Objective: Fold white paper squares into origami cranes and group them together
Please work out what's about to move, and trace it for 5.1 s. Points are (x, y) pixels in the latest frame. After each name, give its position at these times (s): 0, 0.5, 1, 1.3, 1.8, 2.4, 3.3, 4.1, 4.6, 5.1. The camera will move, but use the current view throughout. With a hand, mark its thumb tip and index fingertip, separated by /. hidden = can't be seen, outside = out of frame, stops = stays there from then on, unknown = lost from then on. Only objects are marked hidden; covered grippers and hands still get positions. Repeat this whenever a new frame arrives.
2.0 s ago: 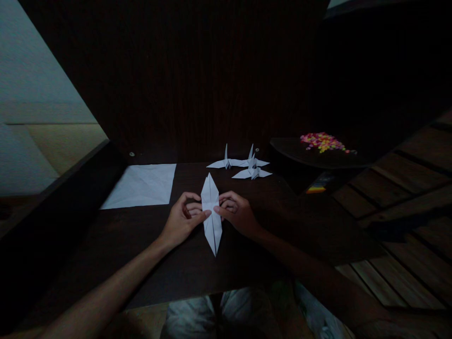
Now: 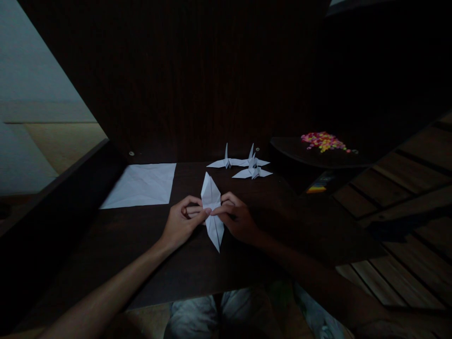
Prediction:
left hand: (212, 211)/(203, 206) (210, 211)/(211, 206) (213, 215)/(214, 208) (208, 208)/(209, 199) (207, 207)/(208, 200) (208, 208)/(208, 208) (207, 206)/(207, 204) (209, 208)/(210, 206) (208, 206)/(210, 203) (209, 207)/(205, 203)
right hand: (218, 213)/(212, 215) (214, 212)/(222, 210) (211, 219)/(222, 217) (217, 213)/(219, 220) (215, 216)/(223, 209) (217, 210)/(218, 216) (217, 207)/(217, 213) (216, 208)/(215, 211) (215, 207)/(217, 207) (215, 204)/(218, 205)

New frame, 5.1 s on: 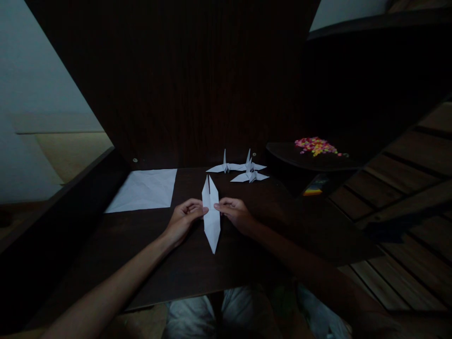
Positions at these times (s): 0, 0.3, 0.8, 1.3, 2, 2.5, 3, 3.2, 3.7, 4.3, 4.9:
partly folded white paper crane: (211, 213) (211, 214) (209, 217) (207, 219) (213, 224) (212, 223) (212, 220) (213, 220) (213, 220) (215, 222) (212, 227)
left hand: (209, 209)/(205, 206) (210, 208)/(208, 203) (210, 208)/(207, 209) (211, 215)/(203, 200) (212, 212)/(211, 215) (213, 216)/(209, 216) (213, 219)/(205, 213) (211, 219)/(207, 217) (211, 216)/(216, 221) (210, 213)/(204, 203) (212, 214)/(206, 220)
right hand: (214, 207)/(217, 208) (214, 210)/(221, 199) (211, 215)/(215, 210) (212, 219)/(213, 211) (212, 211)/(219, 214) (214, 210)/(217, 214) (215, 212)/(216, 210) (216, 213)/(217, 210) (216, 216)/(218, 209) (212, 220)/(211, 208) (211, 214)/(218, 219)

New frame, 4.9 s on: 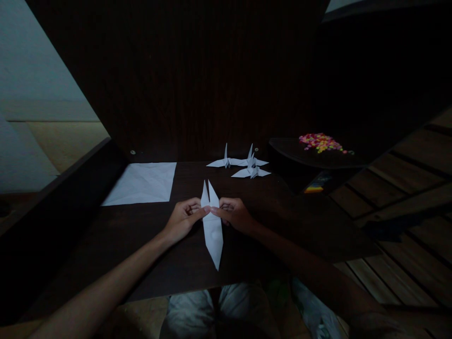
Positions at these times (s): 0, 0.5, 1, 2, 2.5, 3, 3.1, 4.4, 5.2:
partly folded white paper crane: (212, 222) (213, 227) (213, 231) (213, 219) (210, 209) (212, 210) (212, 210) (213, 205) (212, 206)
left hand: (212, 209)/(206, 216) (212, 207)/(208, 216) (210, 205)/(208, 211) (212, 211)/(209, 210) (206, 204)/(201, 200) (207, 211)/(207, 197) (206, 211)/(207, 196) (211, 210)/(208, 200) (208, 211)/(212, 203)
right hand: (211, 210)/(218, 215) (209, 217)/(222, 217) (209, 219)/(221, 220) (212, 209)/(221, 212) (215, 206)/(216, 203) (221, 211)/(218, 201) (220, 212)/(218, 201) (217, 206)/(217, 198) (220, 208)/(216, 205)

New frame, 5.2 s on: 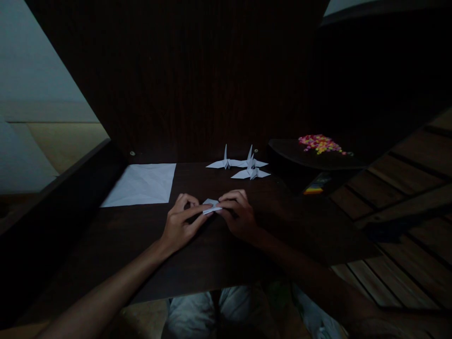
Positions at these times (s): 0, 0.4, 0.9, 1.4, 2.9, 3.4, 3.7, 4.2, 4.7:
partly folded white paper crane: (212, 207) (211, 209) (212, 202) (212, 201) (211, 197) (211, 214) (209, 206) (209, 213) (211, 204)
left hand: (207, 213)/(212, 205) (208, 209)/(208, 208) (206, 207)/(202, 204) (209, 210)/(201, 209) (208, 210)/(203, 193) (207, 212)/(210, 210) (210, 213)/(209, 213) (209, 211)/(207, 215) (211, 216)/(204, 191)
right hand: (219, 209)/(216, 206) (214, 210)/(215, 208) (216, 205)/(215, 199) (219, 199)/(222, 194) (215, 207)/(222, 197) (216, 211)/(212, 212) (212, 213)/(216, 213) (211, 215)/(215, 218) (214, 205)/(216, 201)

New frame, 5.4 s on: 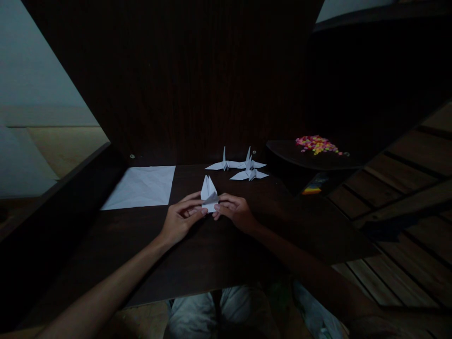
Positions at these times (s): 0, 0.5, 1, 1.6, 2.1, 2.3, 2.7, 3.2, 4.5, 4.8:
partly folded white paper crane: (209, 197) (210, 205) (211, 208) (211, 209) (210, 205) (210, 204) (212, 210) (212, 216) (210, 206) (211, 209)
left hand: (207, 212)/(208, 205) (205, 210)/(208, 208) (210, 216)/(204, 194) (211, 217)/(209, 207) (208, 212)/(207, 207) (207, 212)/(206, 208) (201, 211)/(207, 207) (201, 212)/(207, 205) (205, 208)/(207, 210) (206, 210)/(207, 215)
right hand: (215, 209)/(212, 203) (213, 210)/(212, 203) (214, 214)/(214, 192) (214, 218)/(213, 206) (212, 215)/(212, 207) (212, 213)/(213, 206) (218, 210)/(216, 208) (220, 210)/(217, 216) (214, 209)/(219, 210) (214, 212)/(220, 212)

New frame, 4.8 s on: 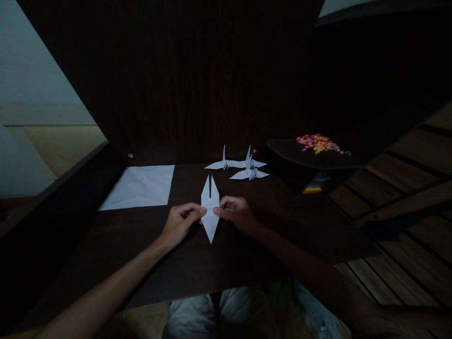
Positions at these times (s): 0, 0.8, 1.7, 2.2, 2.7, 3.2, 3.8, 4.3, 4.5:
partly folded white paper crane: (210, 209) (210, 218) (210, 233) (208, 230) (206, 225) (203, 218) (206, 224) (202, 215) (203, 216)
left hand: (206, 210)/(206, 216) (210, 217)/(206, 224) (212, 231)/(219, 229) (215, 229)/(218, 227) (213, 222)/(213, 221) (211, 216)/(210, 215) (214, 222)/(214, 223) (209, 213)/(210, 210) (209, 213)/(211, 210)
right hand: (214, 212)/(220, 212) (218, 206)/(220, 217) (219, 216)/(216, 208) (219, 215)/(218, 201) (218, 217)/(220, 209) (218, 205)/(217, 202) (214, 207)/(217, 212) stops

